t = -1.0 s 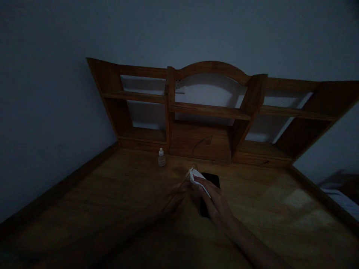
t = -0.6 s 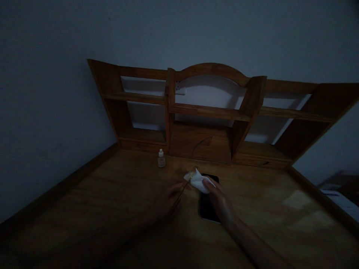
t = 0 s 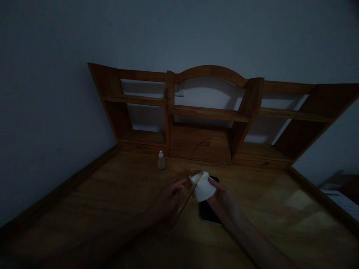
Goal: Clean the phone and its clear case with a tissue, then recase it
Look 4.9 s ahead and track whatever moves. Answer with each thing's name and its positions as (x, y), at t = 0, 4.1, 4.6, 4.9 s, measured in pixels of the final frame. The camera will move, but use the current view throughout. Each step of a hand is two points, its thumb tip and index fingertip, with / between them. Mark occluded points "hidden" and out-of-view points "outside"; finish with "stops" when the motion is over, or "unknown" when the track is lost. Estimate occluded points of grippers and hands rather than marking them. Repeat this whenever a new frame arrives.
white tissue: (204, 188) (207, 174) (207, 180) (205, 181)
black smartphone: (209, 203) hidden (202, 195) (202, 195)
right hand: (208, 178)/(203, 173) (208, 189)/(201, 176) (209, 198)/(199, 182) (210, 196)/(198, 181)

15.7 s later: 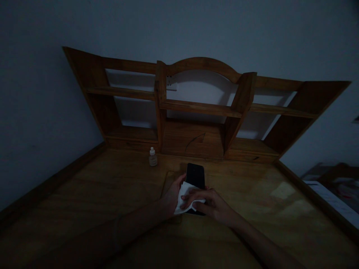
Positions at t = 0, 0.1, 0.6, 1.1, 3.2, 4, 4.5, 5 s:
white tissue: (186, 197) (186, 200) (190, 207) (194, 207) hidden (196, 171) (192, 180) (189, 187)
left hand: (188, 175)/(189, 187) (189, 174)/(191, 188) (190, 174)/(202, 184) (189, 172)/(205, 183) stops
right hand: (193, 205)/(186, 207) (194, 206)/(187, 211) (195, 208)/(191, 215) (199, 205)/(198, 218) unknown

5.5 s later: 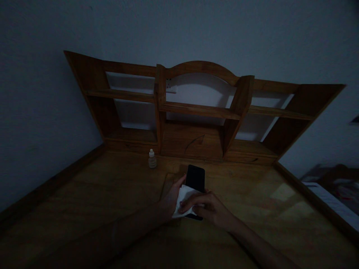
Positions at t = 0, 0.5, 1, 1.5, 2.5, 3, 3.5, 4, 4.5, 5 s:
white tissue: (184, 200) (183, 205) (188, 212) (194, 213) (202, 224) (205, 215) (214, 171) (199, 174) (192, 183) (193, 211)
left hand: (188, 176)/(189, 190) (190, 175)/(198, 187) (191, 175)/(199, 187) (190, 175)/(202, 188) (191, 175)/(202, 187) (191, 174)/(201, 187) (188, 174)/(203, 183) (190, 175)/(204, 183) (189, 175)/(198, 189) (191, 176)/(203, 189)
right hand: (192, 209)/(183, 211) (192, 213)/(184, 219) (195, 213)/(188, 222) (198, 215)/(192, 224) (200, 216)/(204, 221) (204, 204)/(207, 210) (222, 173)/(214, 168) (203, 183)/(195, 176) (199, 190)/(189, 189) (196, 201)/(190, 207)

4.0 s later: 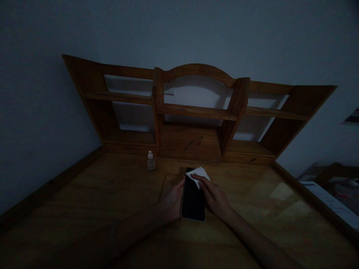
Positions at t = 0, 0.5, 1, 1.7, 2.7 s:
white tissue: (198, 175) (191, 184) (192, 212) (195, 226) (196, 178)
left hand: (189, 176)/(203, 184) (188, 176)/(197, 190) (190, 177)/(202, 190) (189, 175)/(205, 187) (189, 176)/(202, 181)
right hand: (202, 184)/(194, 177) (198, 191)/(188, 190) (195, 202)/(189, 208) (199, 216)/(194, 220) (197, 190)/(192, 177)

